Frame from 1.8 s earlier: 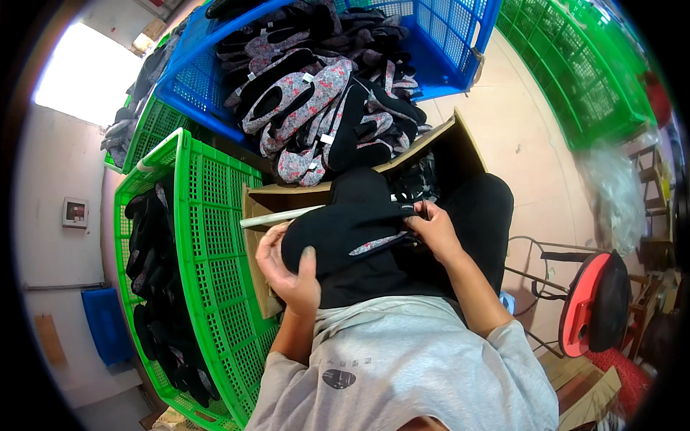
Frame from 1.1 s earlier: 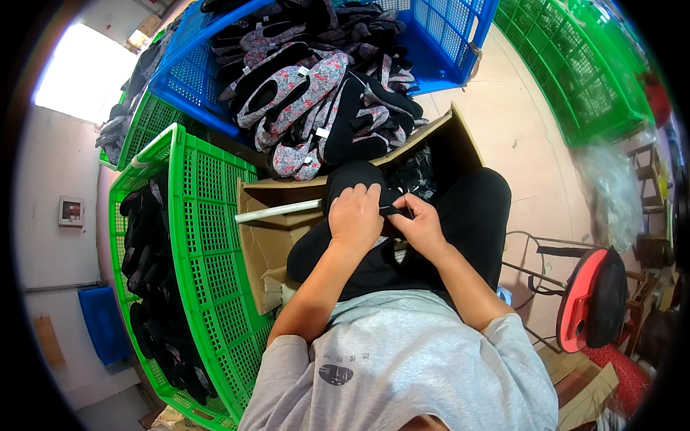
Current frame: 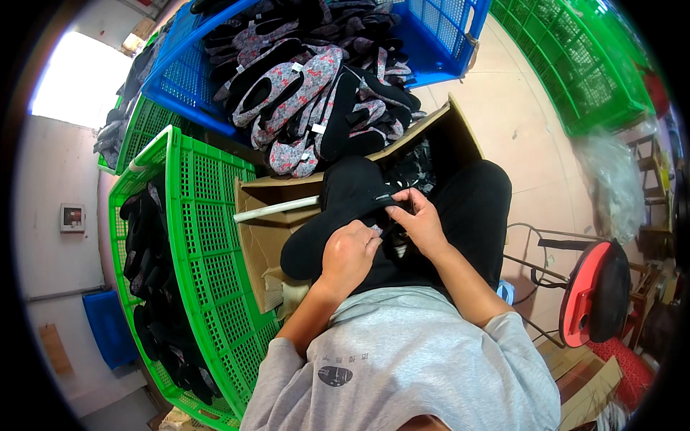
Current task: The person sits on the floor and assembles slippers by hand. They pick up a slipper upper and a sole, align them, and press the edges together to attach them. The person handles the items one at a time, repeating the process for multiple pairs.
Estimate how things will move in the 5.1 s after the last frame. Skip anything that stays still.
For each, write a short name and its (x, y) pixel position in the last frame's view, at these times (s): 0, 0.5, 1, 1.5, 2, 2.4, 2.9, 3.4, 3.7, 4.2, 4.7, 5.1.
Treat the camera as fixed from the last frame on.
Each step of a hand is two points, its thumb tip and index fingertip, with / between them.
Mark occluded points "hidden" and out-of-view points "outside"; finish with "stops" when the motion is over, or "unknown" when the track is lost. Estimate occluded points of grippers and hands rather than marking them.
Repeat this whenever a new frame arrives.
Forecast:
black slipper with floral lining: (329, 228) (345, 231) (340, 233) (345, 231) (369, 243) (381, 243) (198, 206) hidden hidden hidden hidden hidden
inside-out floral slipper: (292, 157) (292, 157) (292, 157) (292, 157) (292, 157) (292, 157) (292, 157) (292, 157) (292, 157) (289, 150) (317, 85) (311, 112)
small dark scissors: (400, 241) (401, 241) (402, 234) (408, 215) (413, 215) (417, 215) (421, 215) (414, 217) (417, 214) (409, 210) (405, 202) (403, 209)
left hand: (379, 242)/(377, 235) (306, 219)/(300, 222) (304, 257)/(297, 230) (318, 254)/(313, 228) (338, 268)/(335, 238) (345, 275)/(343, 250) (190, 237)/(195, 229) (210, 205)/(208, 192) (282, 193)/(284, 182) (314, 157)/(303, 136) (316, 98)/(301, 91) (306, 125)/(307, 119)
right hand: (388, 209)/(392, 203) (391, 208)/(394, 201) (395, 206)/(398, 201) (413, 196)/(408, 198) (423, 187)/(412, 198) (428, 185)/(423, 197) (423, 191)/(418, 194) (413, 201)/(409, 199) (412, 207)/(405, 198) (401, 207)/(393, 197) (391, 211)/(388, 199) (393, 210)/(388, 200)

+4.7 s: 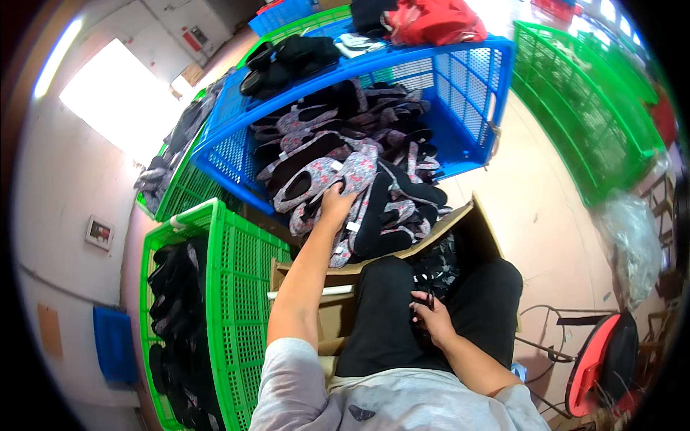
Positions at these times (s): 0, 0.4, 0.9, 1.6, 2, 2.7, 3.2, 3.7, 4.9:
inside-out floral slipper: (350, 181) (345, 210) (376, 331) (369, 341) (375, 345) stops
small dark scissors: (425, 298) (423, 305) (431, 301) (429, 303) (429, 304) (428, 304) (428, 304) (435, 304) (419, 318)
left hand: (348, 196)/(336, 187) (339, 224)/(340, 218) (347, 344)/(355, 344) (380, 323)/(386, 314) (396, 324)/(394, 321) (400, 322)/(395, 318) (391, 321)/(387, 323) (390, 328)/(386, 315) (387, 323)/(389, 315)
right hand: (412, 306)/(410, 296) (414, 305)/(410, 296) (422, 298)/(415, 295) (413, 310)/(413, 296) (413, 311)/(414, 297) (412, 311)/(414, 296) (412, 312)/(414, 296) (418, 305)/(421, 298) (408, 315)/(409, 311)

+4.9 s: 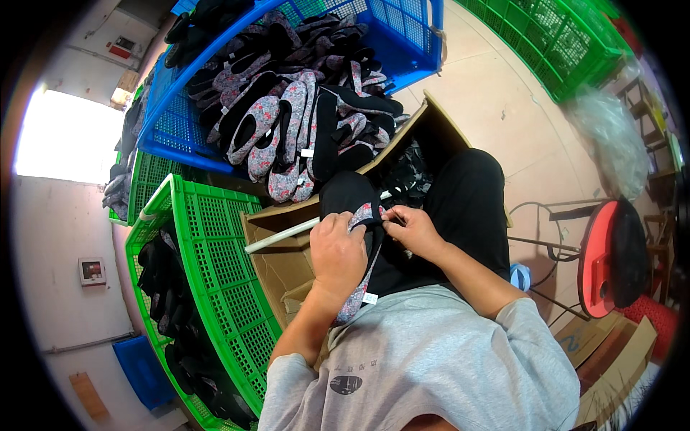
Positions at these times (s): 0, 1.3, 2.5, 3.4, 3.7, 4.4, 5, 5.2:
small dark scissors: (397, 226) (398, 235) (392, 233) (398, 240) (393, 245) (391, 242) stops
left hand: (361, 237)/(362, 228) (364, 231)/(362, 228) (365, 231)/(364, 229) (366, 189)/(374, 188) (366, 224)/(374, 211) (372, 227)/(374, 220) stops
right hand: (385, 226)/(385, 221) (396, 226)/(395, 225) (385, 226)/(392, 223) (401, 242)/(395, 237) (390, 248)/(390, 238) (386, 250)/(388, 238) stops

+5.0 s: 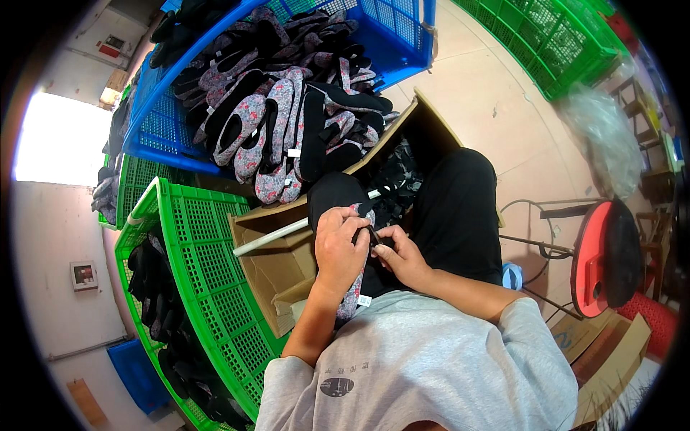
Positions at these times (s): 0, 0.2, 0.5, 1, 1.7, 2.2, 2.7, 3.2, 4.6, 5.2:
small dark scissors: (377, 240) (377, 241) (376, 240) (391, 229) (400, 197) (402, 187) (392, 227) (386, 223) (383, 220) (399, 218)
left hand: (363, 230)/(364, 222) (363, 230)/(363, 223) (361, 230)/(362, 223) (357, 229)/(351, 213) (358, 228)/(359, 215) (371, 216)/(365, 215) (377, 202)/(374, 208) (380, 201)/(376, 204) (382, 200)/(378, 203) (373, 186)/(375, 189)
right hand: (375, 248)/(376, 238) (375, 248)/(375, 239) (375, 247)/(374, 239) (390, 226)/(389, 222) (378, 199)/(389, 201) (397, 183)/(393, 190) (398, 225)/(395, 227) (388, 218)/(387, 222) (386, 217)/(386, 221) (405, 218)/(402, 221)

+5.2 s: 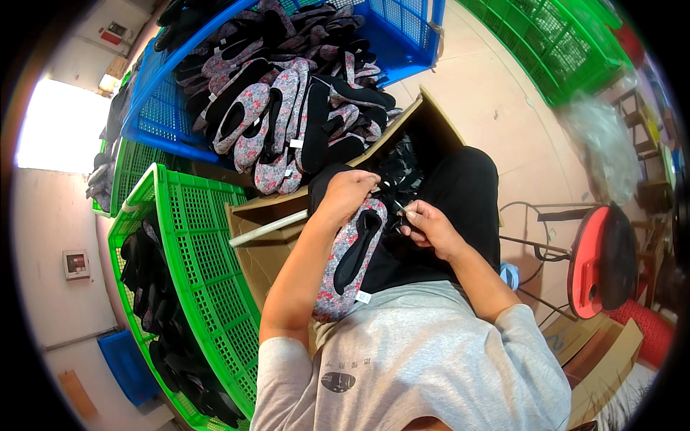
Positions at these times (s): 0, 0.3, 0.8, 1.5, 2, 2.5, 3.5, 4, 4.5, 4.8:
small dark scissors: (402, 212) (401, 209) (391, 214) (402, 210) (379, 212) (376, 212) stops
left hand: (376, 180)/(378, 183) (352, 209)/(351, 182) (356, 224)/(353, 197) (355, 230)/(358, 197) (361, 230)/(359, 194) unknown
right hand: (408, 213)/(405, 216) (405, 208)/(400, 212) (395, 212)/(391, 215) (388, 222)/(384, 212) (364, 230)/(376, 203) stops

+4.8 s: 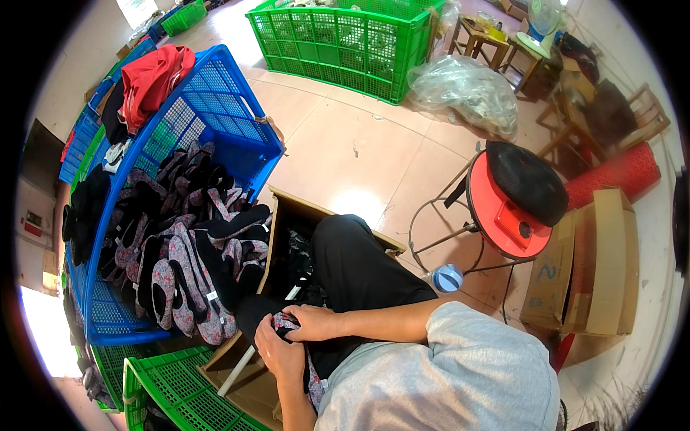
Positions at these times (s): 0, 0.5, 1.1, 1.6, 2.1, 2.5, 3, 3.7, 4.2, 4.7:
inside-out floral slipper: (304, 360) (304, 359) (304, 358) (304, 358) (302, 358) (296, 351) (296, 342) (299, 347) (306, 363) (309, 360)
small dark scissors: (291, 319) (290, 318) (291, 318) (291, 318) (293, 318) (286, 309) (276, 300) (280, 306) (293, 329) (287, 331)
right hand: (291, 337)/(288, 309) (291, 337)/(288, 309) (290, 337)/(287, 310) (289, 337)/(287, 309) (294, 332)/(289, 309) (293, 321)/(277, 301) (280, 305)/(257, 297) (282, 313)/(271, 306) (305, 346)/(297, 345) (288, 346)/(290, 348)

